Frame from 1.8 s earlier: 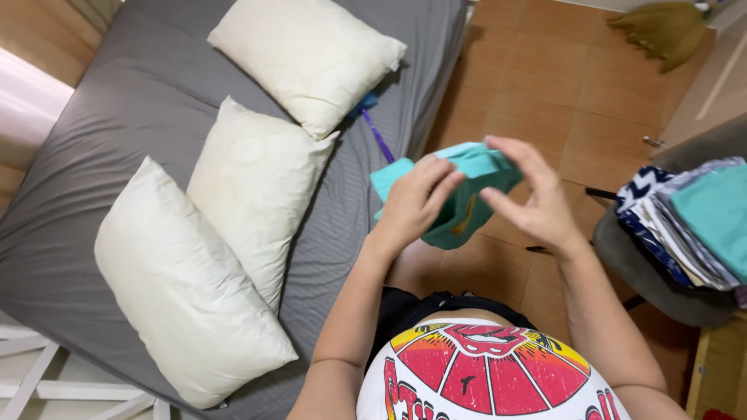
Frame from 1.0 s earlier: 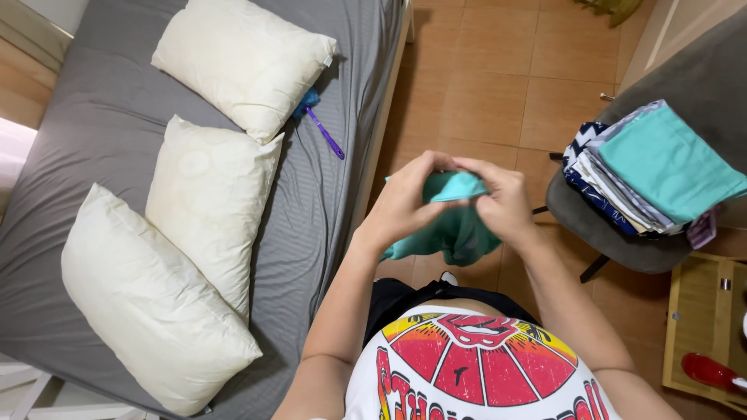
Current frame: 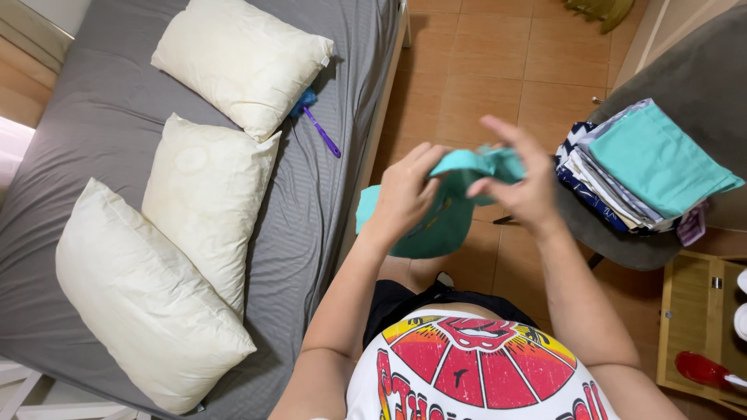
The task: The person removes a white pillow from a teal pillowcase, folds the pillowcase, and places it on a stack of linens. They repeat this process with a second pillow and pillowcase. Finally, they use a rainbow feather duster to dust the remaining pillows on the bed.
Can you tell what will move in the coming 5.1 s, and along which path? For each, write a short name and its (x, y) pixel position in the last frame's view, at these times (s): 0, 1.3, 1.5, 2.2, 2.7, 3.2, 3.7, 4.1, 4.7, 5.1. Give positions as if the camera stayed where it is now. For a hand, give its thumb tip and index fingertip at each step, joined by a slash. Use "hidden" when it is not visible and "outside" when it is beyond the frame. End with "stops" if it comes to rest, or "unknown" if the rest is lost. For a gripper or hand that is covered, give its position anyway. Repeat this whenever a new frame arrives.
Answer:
teal printed pillowcase: (444, 204) (467, 202) (461, 198) (447, 181) (444, 172) (443, 182) (446, 197) (457, 220) (443, 214) (468, 184)
left hand: (441, 171)/(450, 152) (466, 181)/(459, 162) (430, 158)/(422, 152) (389, 149)/(385, 160) (435, 155)/(439, 150) (435, 160)/(436, 160) (351, 162)/(350, 153) (368, 151)/(371, 136) (434, 189)/(441, 188) (444, 214)/(427, 175)
right hand: (466, 182)/(483, 129) (474, 184)/(470, 162) (492, 165)/(487, 142) (524, 132)/(514, 128) (467, 173)/(455, 154) (464, 179)/(451, 161) (544, 150)/(525, 145) (561, 159)/(548, 159) (488, 172)/(488, 168) (509, 144)/(516, 137)

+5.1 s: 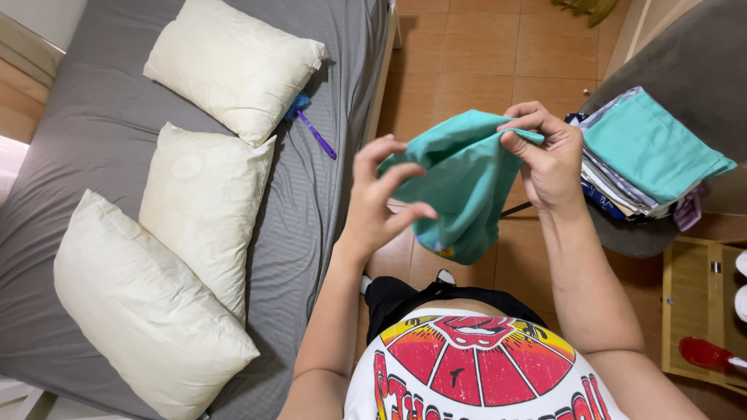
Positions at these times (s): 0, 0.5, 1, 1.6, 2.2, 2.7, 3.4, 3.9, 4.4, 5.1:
teal printed pillowcase: (461, 181) (492, 172) (465, 174) (440, 172) (435, 180) (439, 185) (354, 203) (236, 213) outside (230, 266)
left hand: (438, 211)/(419, 173) (448, 179)/(432, 133) (403, 144)/(391, 137) (394, 154)/(383, 147) (394, 149)/(381, 143) (372, 168)/(357, 160) (299, 211)/(290, 206) (129, 212)/(120, 219) outside (303, 336)/(299, 324)
right hand: (500, 139)/(506, 132) (539, 142)/(547, 135) (553, 138)/(563, 130) (537, 140)/(564, 118) (530, 149)/(541, 144) (519, 145)/(531, 138) (401, 136)/(402, 131) (197, 121)/(195, 116) (27, 16)/(2, 5) (335, 254)/(340, 254)

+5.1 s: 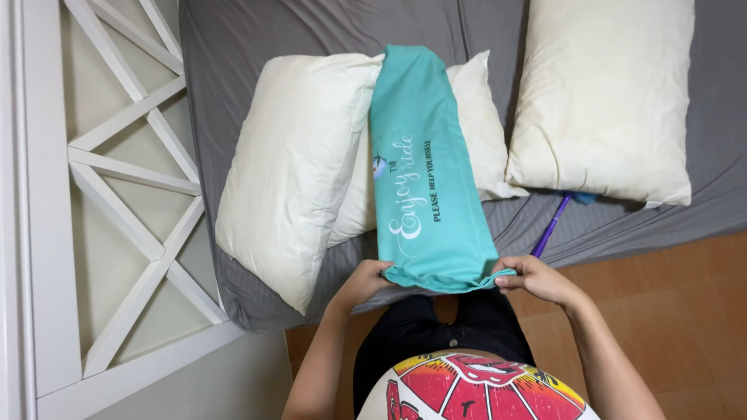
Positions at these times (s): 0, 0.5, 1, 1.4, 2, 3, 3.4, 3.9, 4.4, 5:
teal printed pillowcase: (426, 175) (409, 169) (407, 145) (417, 142) (417, 138) (446, 115) (434, 193) (460, 209) (686, 366) outside
left hand: (400, 284)/(406, 272) (377, 249)/(385, 235) (368, 93)/(358, 81) (413, 124)/(407, 102) (413, 122)/(404, 101) (394, 140)/(395, 139) (397, 209)/(396, 214) (414, 203)/(406, 195) (611, 316)/(635, 319) outside
right hand: (496, 279)/(496, 282) (469, 242)/(471, 244) (443, 93)/(453, 86) (417, 123)/(425, 101) (417, 120)/(422, 99) (510, 118)/(498, 107) (465, 196)/(471, 202) (499, 235)/(493, 229) outside/(695, 402) outside

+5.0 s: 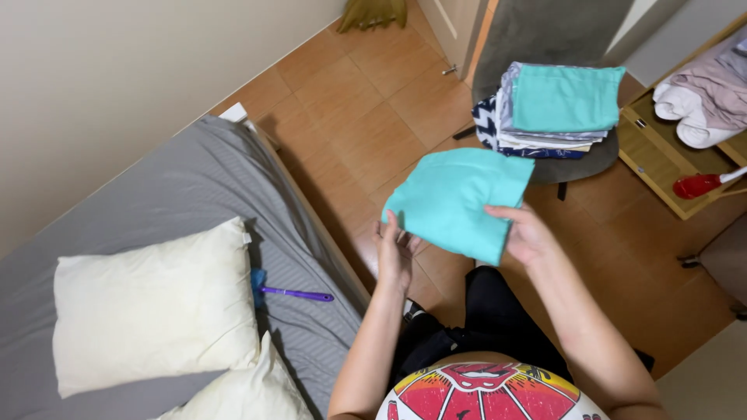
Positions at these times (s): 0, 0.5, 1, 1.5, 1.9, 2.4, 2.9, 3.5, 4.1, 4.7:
teal printed pillowcase: (459, 202) (525, 139) (525, 100) (516, 99) (527, 83) (542, 74) (536, 78) (571, 55) (574, 44) (568, 35)
pile of folded linens, teal and lavender patterned: (558, 103) (558, 103) (558, 103) (558, 103) (558, 103) (502, 102) (473, 99) (534, 68) (536, 52) (521, 46)
folded white pillowcase: hidden hidden hidden hidden hidden (508, 62) (508, 62) (502, 44) (491, 47) (481, 34)
left hand: (391, 214)/(380, 216) (486, 137)/(456, 113) (522, 93)/(515, 67) (513, 96)/(508, 76) (509, 77)/(507, 58) (474, 129)/(473, 129) (496, 131)/(485, 127) (494, 112)/(472, 114) (483, 103)/(472, 107) (514, 93)/(503, 85)
right hand: (487, 209)/(486, 191) (567, 140)/(569, 131) (533, 87)/(554, 62) (517, 92)/(526, 73) (501, 136)/(504, 86) (529, 85)/(533, 64) (512, 108)/(522, 62) (535, 76)/(546, 62) (540, 82)/(547, 65) (522, 97)/(546, 64)

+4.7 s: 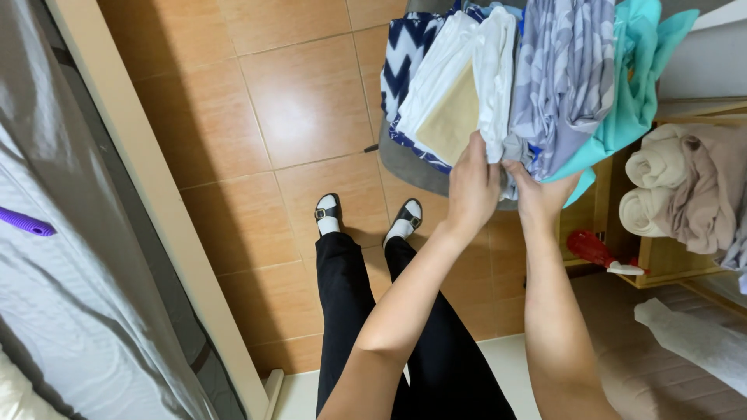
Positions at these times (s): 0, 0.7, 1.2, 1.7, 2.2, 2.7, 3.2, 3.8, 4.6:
teal printed pillowcase: (636, 93) (609, 101) (691, 174) (543, 104) (558, 98) (558, 98) (558, 98) hidden hidden
pile of folded linens, teal and lavender patterned: (563, 82) (541, 84) (694, 104) (452, 68) (467, 82) (467, 82) (467, 82) (467, 82) hidden
folded white pillowcase: (493, 84) (470, 82) (497, 107) (291, 143) (294, 165) outside outside outside outside
rainbow feather duster with purple handle: (17, 219) (17, 219) (17, 219) (17, 219) (17, 219) (17, 219) (17, 219) (95, 215) (124, 214)
left hand: (495, 156)/(489, 134) (479, 138)/(475, 131) (475, 138)/(458, 116) (278, 200)/(272, 175) (282, 198)/(277, 170) (385, 403)/(385, 376) outside outside (13, 348)/(13, 357)
right hand: (505, 158)/(569, 133) (516, 149)/(591, 134) (612, 153)/(652, 140) (487, 163)/(512, 120) (444, 177)/(499, 121) (445, 281)/(369, 220) outside/(119, 416) outside (100, 232)/(107, 212)

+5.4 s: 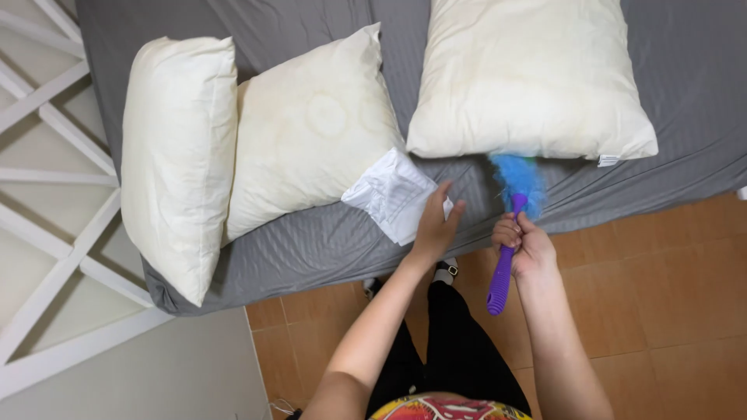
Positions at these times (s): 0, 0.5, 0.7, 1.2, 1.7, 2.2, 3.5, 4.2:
rainbow feather duster with purple handle: (517, 204) (415, 287) (359, 320) (226, 281) (334, 271) (409, 250) (460, 233) (421, 230)
white pillow: (179, 161) (179, 161) (179, 161) (235, 228) (123, 188) (367, 152) (389, 174) (383, 168)
left hand: (463, 203)/(449, 181) (313, 240)/(295, 225) (229, 263)/(212, 266) (233, 296)/(247, 288) (102, 285)/(112, 231) (276, 229)/(270, 208) (327, 241)/(290, 211) (354, 248)/(329, 206)
right hand: (520, 208)/(515, 218) (399, 257)/(407, 259) (329, 269)/(331, 274) (269, 327)/(273, 327) (355, 342)/(356, 342) (406, 316)/(402, 314) (420, 292)/(416, 285) (413, 295)/(445, 278)

